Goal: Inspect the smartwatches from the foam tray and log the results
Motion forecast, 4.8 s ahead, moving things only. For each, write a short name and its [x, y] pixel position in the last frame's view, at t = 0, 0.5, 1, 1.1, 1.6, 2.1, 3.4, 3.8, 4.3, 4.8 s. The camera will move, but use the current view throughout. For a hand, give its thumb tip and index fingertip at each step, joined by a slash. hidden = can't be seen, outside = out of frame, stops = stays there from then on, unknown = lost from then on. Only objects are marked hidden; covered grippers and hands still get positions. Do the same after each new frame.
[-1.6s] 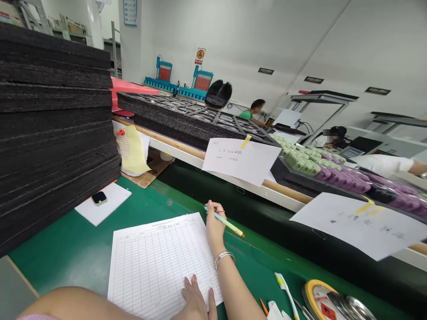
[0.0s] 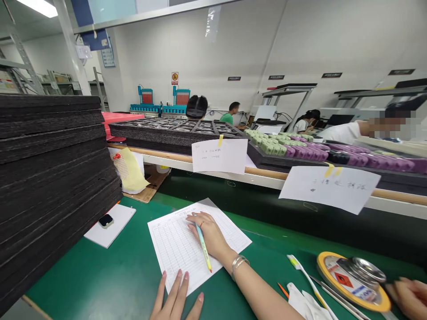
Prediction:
white printed log sheet: [195, 240] [200, 230] stops
blue-yellow pen with duck top: [204, 246] [234, 257] [225, 261] [223, 260] [225, 261] [226, 263] [226, 261] [227, 262] [227, 257] [227, 258]
right hand: [189, 225]/[184, 221] [202, 235]/[197, 239] [190, 258]/[203, 271] [191, 257]/[205, 272] [193, 258]/[206, 270] [193, 260]/[206, 272] [194, 258]/[207, 271] [195, 258]/[208, 271] [196, 256]/[209, 267] [196, 256]/[209, 268]

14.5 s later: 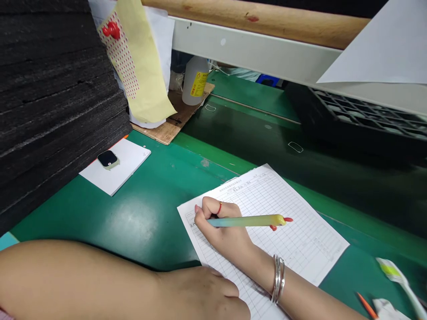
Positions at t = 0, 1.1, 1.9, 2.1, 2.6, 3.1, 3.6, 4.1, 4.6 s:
white printed log sheet: [264, 237] [264, 237] [264, 237] [264, 237] [264, 237] [264, 237] [260, 249] [248, 235] [217, 199]
blue-yellow pen with duck top: [246, 221] [245, 219] [246, 221] [246, 221] [250, 211] [262, 202] [284, 203] [319, 208] [288, 183]
left hand: outside outside outside outside outside outside [202, 196]/[200, 186] [199, 186]/[197, 190] [165, 149]/[165, 150]
right hand: [198, 208]/[219, 224] [198, 209]/[220, 223] [199, 210]/[221, 224] [199, 210]/[220, 223] [206, 203]/[227, 216] [214, 185]/[229, 203] [248, 161]/[238, 172] [301, 154]/[274, 154] [275, 161]/[270, 153]

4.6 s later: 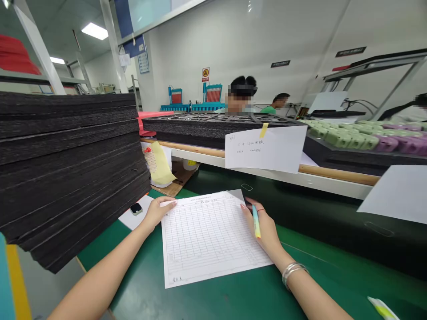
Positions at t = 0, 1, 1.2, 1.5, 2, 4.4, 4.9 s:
white printed log sheet: [212, 237] [212, 239] [212, 237] [215, 227] [214, 225] [345, 28] outside
blue-yellow pen with duck top: [256, 221] [273, 225] [276, 225] [281, 224] [287, 223] hidden hidden
left hand: [174, 199]/[175, 200] [160, 188]/[171, 198] [162, 189]/[173, 197] [170, 192]/[179, 198] [179, 202]/[180, 200] [178, 199]/[185, 208] [183, 204]/[188, 212]
right hand: [240, 205]/[242, 201] [245, 204]/[244, 206] [248, 203]/[247, 206] [253, 201]/[251, 204] [250, 201]/[248, 202] outside unknown

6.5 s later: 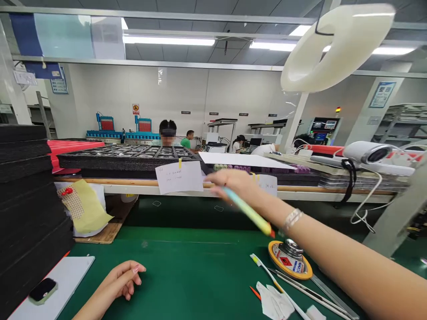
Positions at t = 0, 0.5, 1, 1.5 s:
blue-yellow pen with duck top: [248, 211] [290, 296] [282, 287] [282, 287]
left hand: [141, 261]/[145, 270] [148, 277]/[150, 283] [151, 284]/[152, 289] [150, 291]/[152, 292]
right hand: [209, 185]/[207, 183] [263, 267]/[262, 261] [248, 244]/[244, 242] [195, 150]/[198, 153]

